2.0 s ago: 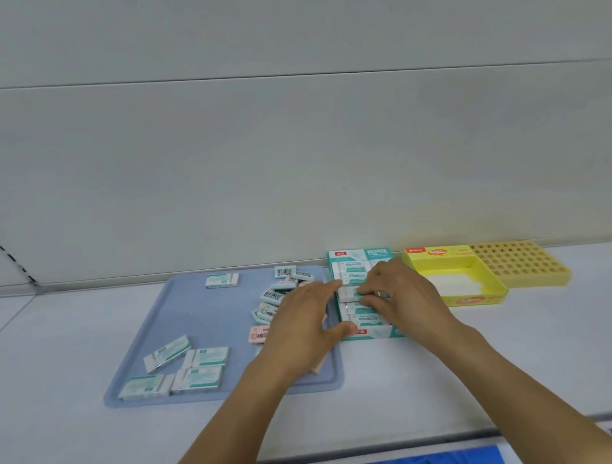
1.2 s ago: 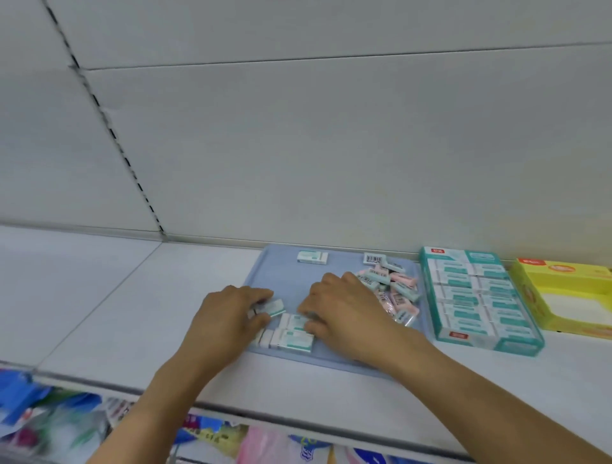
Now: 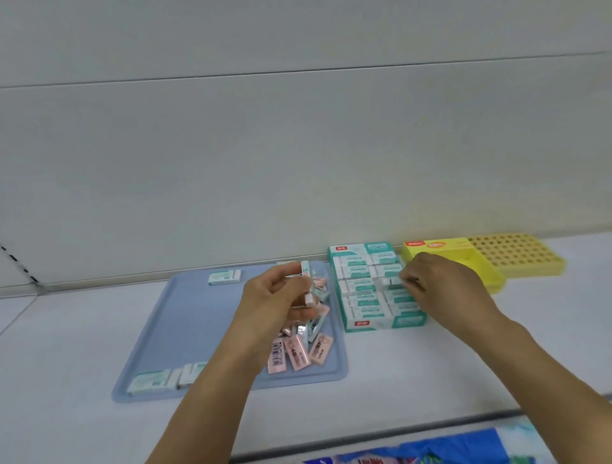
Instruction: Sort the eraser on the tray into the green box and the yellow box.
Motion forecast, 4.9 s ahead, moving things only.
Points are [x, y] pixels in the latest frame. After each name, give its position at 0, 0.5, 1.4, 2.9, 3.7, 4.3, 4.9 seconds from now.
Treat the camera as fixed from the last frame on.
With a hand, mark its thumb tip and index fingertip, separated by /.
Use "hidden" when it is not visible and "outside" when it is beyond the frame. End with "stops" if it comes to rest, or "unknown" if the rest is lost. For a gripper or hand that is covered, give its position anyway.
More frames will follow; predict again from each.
white and green eraser: [307, 282] [323, 279] [373, 301] hidden hidden hidden hidden
white and green eraser: [154, 381] [154, 381] [154, 381] [261, 288] [302, 299] [347, 285] [346, 285]
white and green eraser: [194, 374] [194, 374] [194, 374] [288, 295] [399, 285] [400, 298] [398, 293]
left hand: [307, 279]/[307, 267] [312, 277]/[328, 272] [341, 318]/[337, 291] [260, 286]/[276, 303] [302, 281]/[318, 275] [334, 279]/[337, 268] [337, 284]/[331, 273]
right hand: [405, 276]/[405, 282] [390, 276]/[380, 274] [356, 301]/[359, 303] [293, 295]/[292, 292] [412, 290]/[408, 281] [397, 285]/[391, 283] [385, 285]/[379, 272]

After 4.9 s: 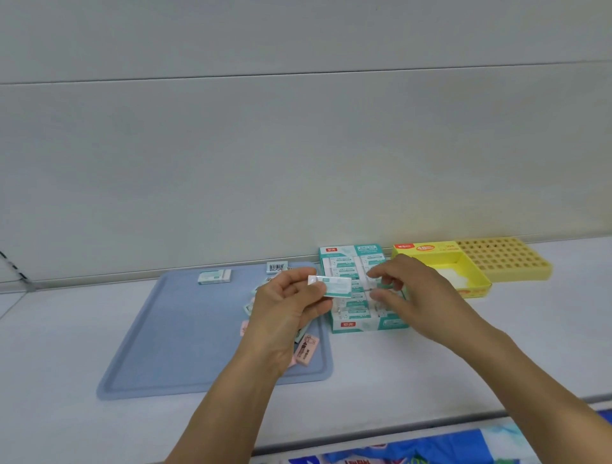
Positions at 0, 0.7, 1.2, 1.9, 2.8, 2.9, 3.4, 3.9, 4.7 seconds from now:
green eraser box: [361, 287] [361, 287] [361, 287] [361, 287] [361, 287] [361, 287] [361, 287] [373, 284] [447, 283]
yellow cardboard box: [443, 269] [443, 269] [443, 269] [443, 269] [443, 269] [443, 269] [443, 269] [439, 264] [386, 251]
white and green eraser: [330, 286] [353, 309] [349, 309] hidden hidden hidden hidden hidden hidden
white and green eraser: [214, 276] [214, 276] [214, 276] [218, 289] [400, 305] [397, 307] hidden hidden hidden
left hand: [323, 284]/[318, 273] [338, 291]/[340, 296] [342, 301]/[343, 302] [224, 287]/[221, 277] [357, 321]/[366, 298] [355, 318]/[364, 296] [381, 327]/[362, 270] [393, 323]/[371, 267] [327, 311]/[321, 295]
right hand: [372, 286]/[366, 274] [366, 317]/[362, 312] [360, 335]/[359, 326] [292, 306]/[290, 305] [400, 319]/[392, 303] [397, 317]/[388, 303] [370, 329]/[364, 279] [460, 299]/[451, 289] [376, 257]/[379, 255]

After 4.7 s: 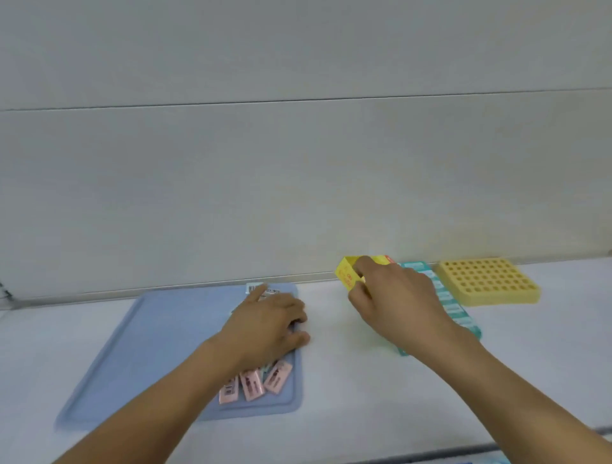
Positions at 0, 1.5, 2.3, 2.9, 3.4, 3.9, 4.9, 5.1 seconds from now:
yellow cardboard box: [365, 275] [332, 332] [332, 332] [329, 336] [315, 337] [320, 330] stops
small light blue eraser: hidden [240, 293] [321, 304] [308, 314] hidden hidden [293, 311] [293, 311]
small light blue eraser: hidden hidden hidden hidden hidden [226, 305] [297, 293] [311, 319]
small light blue eraser: hidden hidden hidden hidden hidden [214, 313] [259, 289] [258, 288]
left hand: [309, 333]/[305, 317] [224, 289]/[231, 285] [293, 287]/[286, 275] [319, 363]/[299, 279] [227, 309]/[224, 292] [213, 309]/[217, 304] [286, 282]/[279, 298] [258, 286]/[273, 285]
right hand: [356, 280]/[359, 278] [241, 291]/[238, 298] [322, 309]/[326, 297] [301, 308]/[315, 307] [281, 291]/[287, 298] [229, 298]/[236, 306] [298, 300]/[300, 293] [312, 320]/[308, 311]

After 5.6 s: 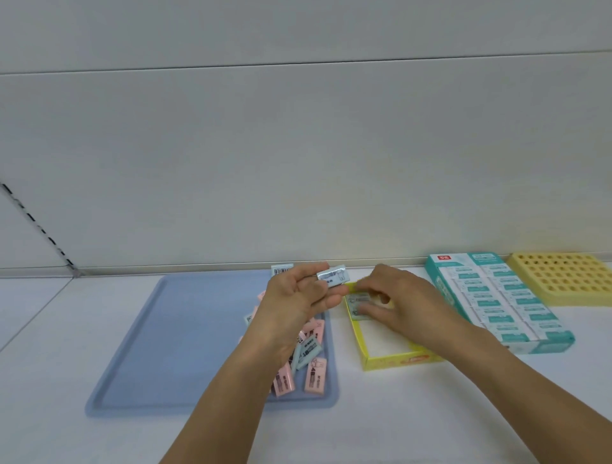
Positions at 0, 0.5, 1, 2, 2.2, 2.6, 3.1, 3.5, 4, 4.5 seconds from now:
small light blue eraser: [333, 276] [347, 279] [367, 306] hidden hidden hidden [363, 322] stops
small light blue eraser: hidden hidden hidden [298, 310] [274, 327] [289, 299] [375, 338] [368, 340] stops
small light blue eraser: hidden hidden hidden hidden hidden [259, 325] [293, 288] [315, 294] [353, 303] [372, 349]
left hand: [326, 283]/[330, 266] [347, 259]/[333, 247] [367, 282]/[343, 261] [257, 314]/[255, 311] [259, 316]/[249, 304] [266, 324]/[248, 320] [290, 288]/[292, 284] [304, 295]/[313, 285] [333, 298]/[343, 292] [371, 364]/[373, 343]
right hand: [355, 302]/[350, 289] [351, 287]/[337, 261] [369, 310]/[372, 301] [287, 305]/[276, 298] [276, 324]/[259, 317] [298, 298]/[293, 299] [381, 331]/[379, 330] [368, 331]/[369, 335] [357, 308]/[349, 295] [378, 340]/[377, 343]

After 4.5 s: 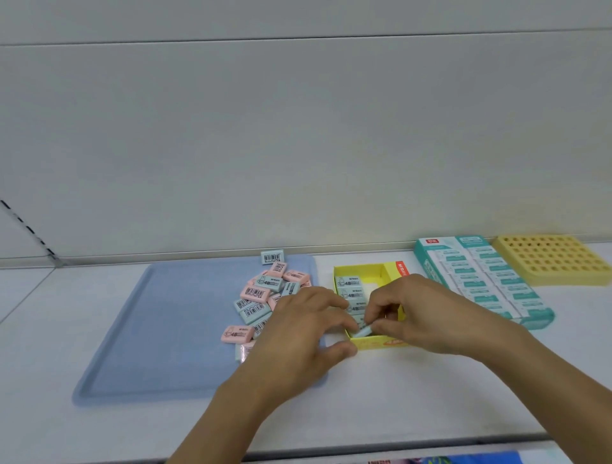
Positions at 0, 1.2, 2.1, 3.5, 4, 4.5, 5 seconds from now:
small pink eraser: [296, 277] [296, 277] [296, 277] [366, 274] [363, 276] [368, 277] [368, 278]
small pink eraser: hidden hidden hidden [351, 308] [351, 308] [345, 285] [354, 270]
left hand: [360, 345]/[362, 325] [360, 332]/[372, 318] [256, 276]/[250, 263] [350, 293]/[356, 289] [349, 293]/[356, 290] [330, 281]/[341, 273] [339, 270]/[347, 261]
right hand: [368, 321]/[366, 324] [379, 302]/[357, 289] [300, 253]/[300, 259] [361, 268]/[366, 264] [360, 270]/[360, 272] [380, 271]/[371, 278] [355, 261]/[346, 267]

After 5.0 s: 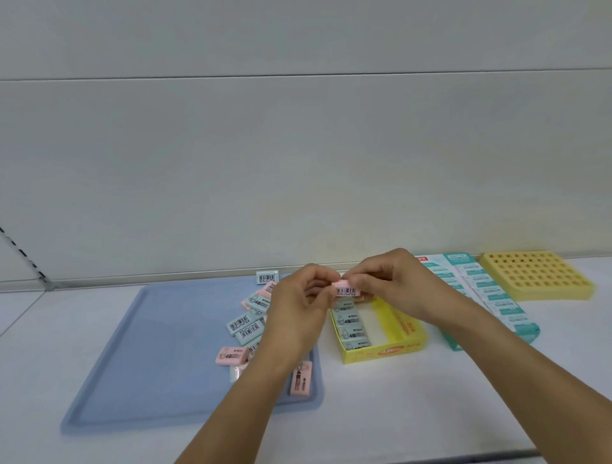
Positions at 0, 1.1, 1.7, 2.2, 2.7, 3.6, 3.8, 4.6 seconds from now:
small pink eraser: [346, 289] [357, 292] [369, 313] [371, 315] [367, 300] [359, 308] [360, 308] [364, 308]
small pink eraser: hidden hidden hidden hidden hidden [294, 306] [294, 306] [347, 284]
left hand: [332, 289]/[339, 280] [350, 291]/[358, 279] [351, 313]/[347, 316] [345, 312]/[342, 318] [347, 314]/[347, 316] [276, 281]/[283, 273] [240, 295]/[249, 287] [258, 288]/[265, 279]
right hand: [347, 280]/[339, 286] [354, 294]/[350, 277] [360, 294]/[351, 292] [363, 311]/[354, 307] [371, 313]/[367, 300] [346, 286]/[351, 301] [301, 286]/[288, 282] [345, 288]/[340, 278]

